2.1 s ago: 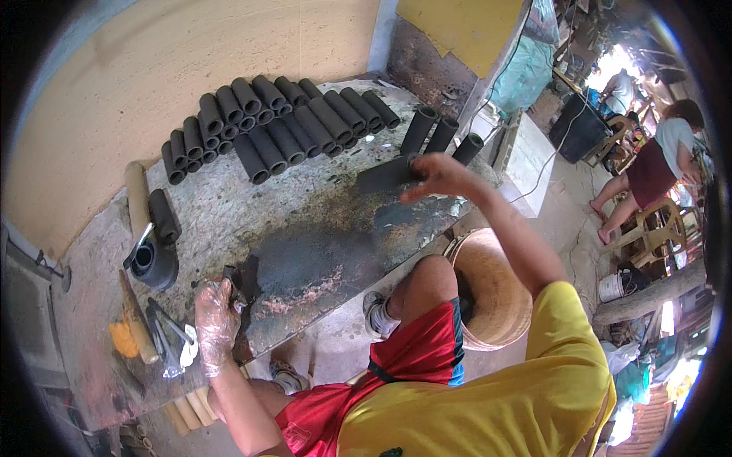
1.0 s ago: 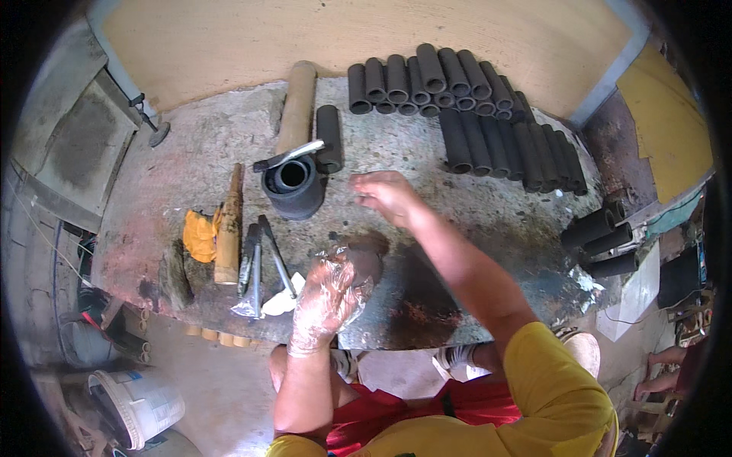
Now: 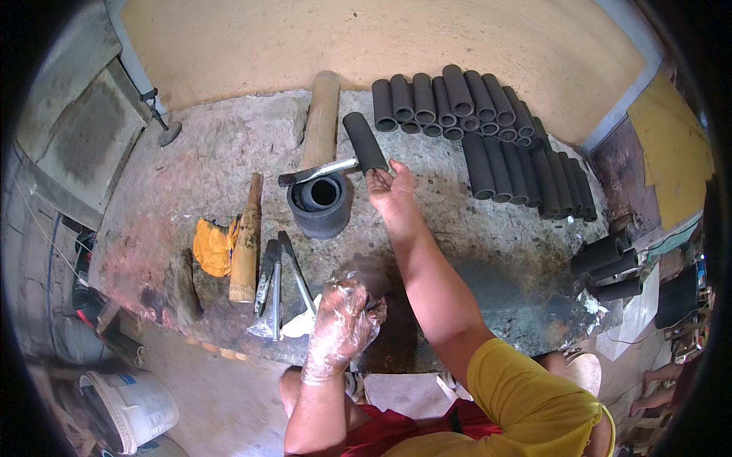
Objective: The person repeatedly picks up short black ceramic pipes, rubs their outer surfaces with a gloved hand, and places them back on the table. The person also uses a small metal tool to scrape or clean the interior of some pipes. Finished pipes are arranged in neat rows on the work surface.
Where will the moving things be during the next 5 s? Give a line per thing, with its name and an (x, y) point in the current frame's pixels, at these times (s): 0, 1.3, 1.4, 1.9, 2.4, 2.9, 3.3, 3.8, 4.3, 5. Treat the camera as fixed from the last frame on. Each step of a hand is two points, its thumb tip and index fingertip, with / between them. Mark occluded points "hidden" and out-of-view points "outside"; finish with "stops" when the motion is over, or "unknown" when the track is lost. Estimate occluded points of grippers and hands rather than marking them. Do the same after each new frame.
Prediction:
short black ceramic pipe: (365, 144) (475, 354) (456, 346) (455, 345) (467, 359) (464, 367) (452, 353) (456, 352) (465, 365) (472, 358)
small black-stained rubbing pad: (371, 283) (449, 329) hidden hidden hidden (426, 315) hidden hidden hidden (432, 309)
left hand: (376, 312)/(366, 292) (439, 346)/(436, 334) (466, 375)/(471, 361) (469, 379)/(470, 369) (462, 364)/(462, 356) (417, 338)/(415, 333) (456, 387)/(459, 377) (466, 382)/(467, 373) (449, 362)/(449, 356) (415, 329)/(418, 320)
right hand: (394, 158)/(380, 164) (520, 350)/(496, 355) (521, 356)/(494, 366) (513, 371)/(488, 367) (486, 401)/(477, 372) (468, 413)/(473, 379) (502, 371)/(477, 367) (483, 398)/(466, 381) (485, 405)/(470, 377) (472, 407)/(470, 374)

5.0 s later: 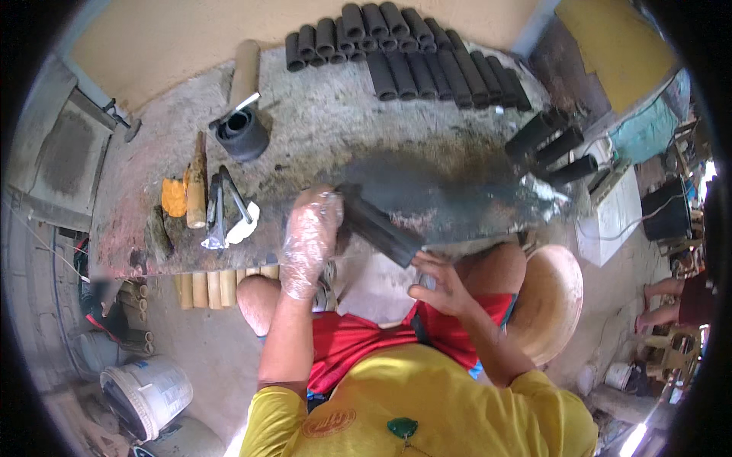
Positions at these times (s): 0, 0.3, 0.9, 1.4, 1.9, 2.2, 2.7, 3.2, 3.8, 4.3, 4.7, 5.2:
short black ceramic pipe: (382, 230) (379, 229) (384, 237) (379, 237) (376, 242) (367, 225) (369, 229) (380, 243) (372, 238) (376, 236) (518, 176) (547, 155)
small black-stained rubbing pad: (345, 197) (345, 198) (345, 201) (344, 203) (343, 207) hidden hidden hidden (320, 211) (330, 205) (321, 205) (314, 182)
left hand: (334, 216)/(335, 209) (377, 254)/(381, 242) (368, 240)/(371, 234) (347, 223)/(346, 217) (326, 230)/(326, 219) (386, 269)/(392, 256) (381, 265)/(381, 252) (376, 257)/(372, 243) (310, 212)/(309, 214) (333, 214)/(327, 212) (319, 212)/(315, 215) (316, 192)/(309, 185)
right hand: (409, 291)/(404, 260) (402, 311)/(403, 264) (427, 264)/(406, 264) (400, 319)/(400, 267) (409, 288)/(401, 270) (402, 303)/(399, 278) (400, 322)/(402, 272) (403, 315)/(407, 273) (406, 306)/(410, 273) (404, 309)/(409, 267) (522, 215)/(541, 192) (550, 159)/(561, 146)

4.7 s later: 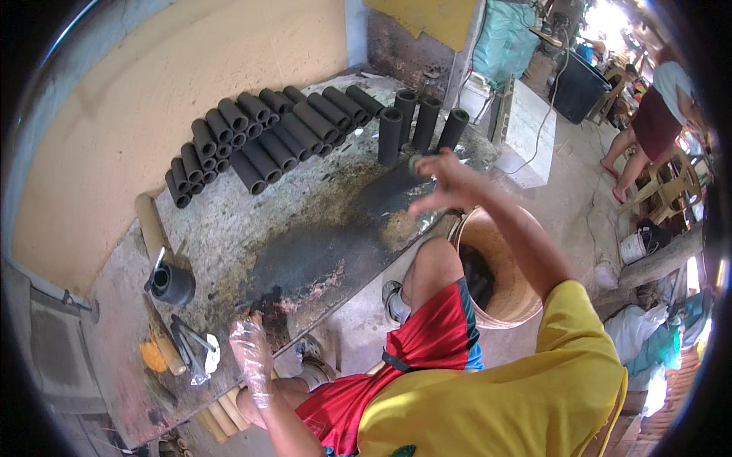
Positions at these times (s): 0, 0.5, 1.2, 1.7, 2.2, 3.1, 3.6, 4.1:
short black ceramic pipe: (392, 184) (417, 140) stops
small paintbrush with metal ferrule: (154, 270) (154, 270) (154, 270) (156, 249) (212, 279) (192, 272) (161, 251) (158, 269)
small black-stained rubbing pad: (254, 311) (235, 298) (211, 279) (184, 289) (196, 281) (204, 280) (177, 298) (178, 300)
left hand: (254, 318)/(255, 320) (240, 305)/(234, 302) (226, 298)/(213, 292) (193, 299)/(185, 292) (204, 287)/(201, 282) (200, 291)/(202, 285) (174, 306)/(175, 300) (171, 313)/(173, 305)
right hand: (415, 215)/(424, 180) (422, 142)/(427, 123) (179, 225)/(180, 220) (172, 244)/(176, 237) (230, 277)/(230, 272) (228, 270)/(220, 258) (184, 240)/(184, 232) (165, 264)/(165, 258)

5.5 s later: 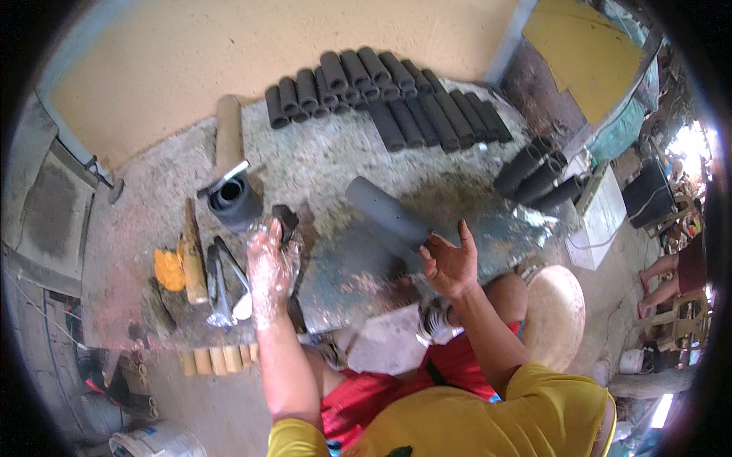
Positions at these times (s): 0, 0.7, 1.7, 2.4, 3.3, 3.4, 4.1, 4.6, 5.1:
short black ceramic pipe: (388, 211) (420, 285) (410, 299) (399, 290) (402, 293) (403, 293) (407, 303) (406, 307) (407, 311)
small black-stained rubbing pad: (284, 222) hidden (380, 268) hidden hidden hidden (372, 266) (374, 272) (377, 278)
left hand: (292, 235)/(285, 222) (416, 295)/(415, 287) (383, 287)/(381, 279) (415, 324)/(414, 312) (396, 305)/(394, 297) (403, 316)/(403, 306) (358, 288)/(359, 281) (393, 312)/(391, 306) (378, 302)/(377, 297)
right hand: (464, 220)/(429, 235) (479, 281)/(424, 297) (434, 351)/(422, 327) (474, 297)/(421, 313) (420, 363)/(412, 333) (419, 367)/(412, 335) (424, 370)/(418, 321) (435, 370)/(418, 334) (427, 376)/(413, 329)

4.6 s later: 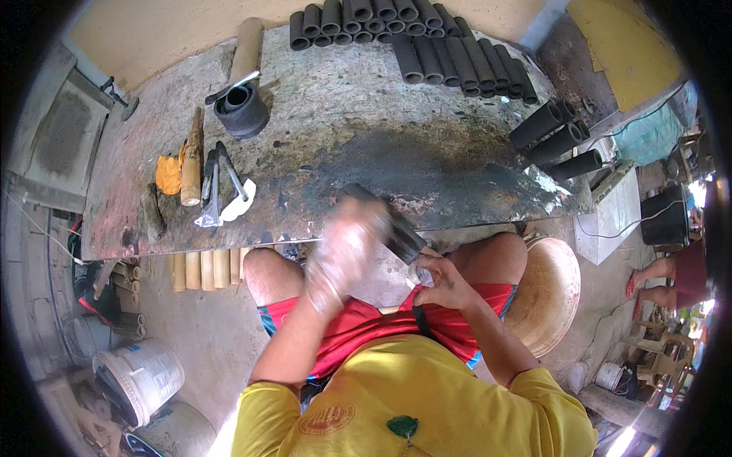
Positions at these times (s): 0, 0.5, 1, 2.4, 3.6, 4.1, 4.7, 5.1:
short black ceramic pipe: (390, 225) (391, 229) (390, 228) (380, 215) (388, 226) (391, 212) (565, 176) (565, 176)
small black-stained rubbing pad: (367, 189) (368, 194) (362, 193) hidden (363, 184) (334, 179) (326, 192) (321, 159)
left hand: (378, 232)/(377, 225) (365, 220)/(365, 215) (352, 210)/(353, 205) (392, 250)/(391, 236) (356, 197)/(354, 196) (315, 176)/(311, 178) (322, 202)/(317, 206) (312, 157)/(303, 158)
right hand: (411, 307)/(402, 266) (402, 313)/(398, 259) (400, 307)/(410, 263) (405, 307)/(398, 267) (407, 280)/(418, 260) (413, 275)/(421, 251) (559, 191)/(574, 169) (574, 180)/(581, 168)

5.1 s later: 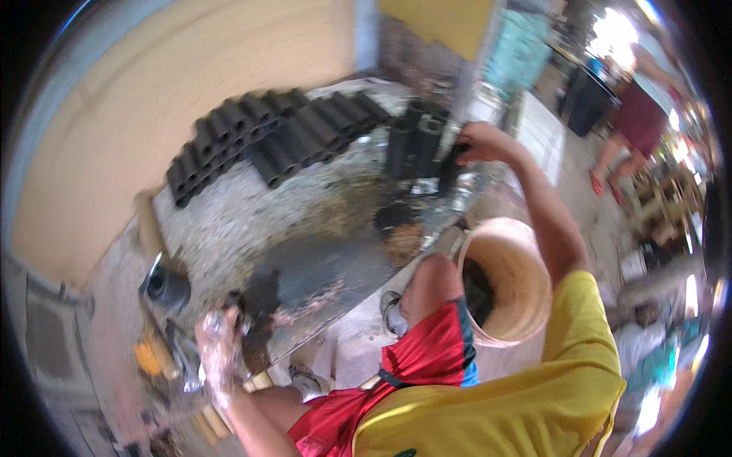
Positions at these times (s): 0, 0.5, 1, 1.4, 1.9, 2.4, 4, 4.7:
short black ceramic pipe: (264, 165) (264, 165) (264, 165) (264, 165) (264, 165) (264, 165) (267, 164) (295, 279)
small paintbrush with metal ferrule: (151, 273) (151, 273) (152, 262) (183, 293) (178, 296) (178, 288) (149, 273) (149, 273)
small black-stained rubbing pad: (234, 306) (203, 292) (186, 300) (186, 301) (192, 293) (192, 292) (182, 304) (217, 296)
left hand: (226, 309)/(222, 312) (199, 308)/(196, 306) (195, 311)/(186, 310) (181, 308)/(183, 300) (187, 303)/(187, 296) (188, 304)/(186, 298) (177, 313)/(176, 308) (227, 308)/(219, 296)
right hand: (462, 165)/(463, 148) (187, 222)/(184, 216) (164, 248)/(172, 244) (203, 281)/(207, 279) (212, 287)/(196, 278) (205, 280)/(201, 271) (288, 171)/(291, 174) (367, 258)/(350, 279)

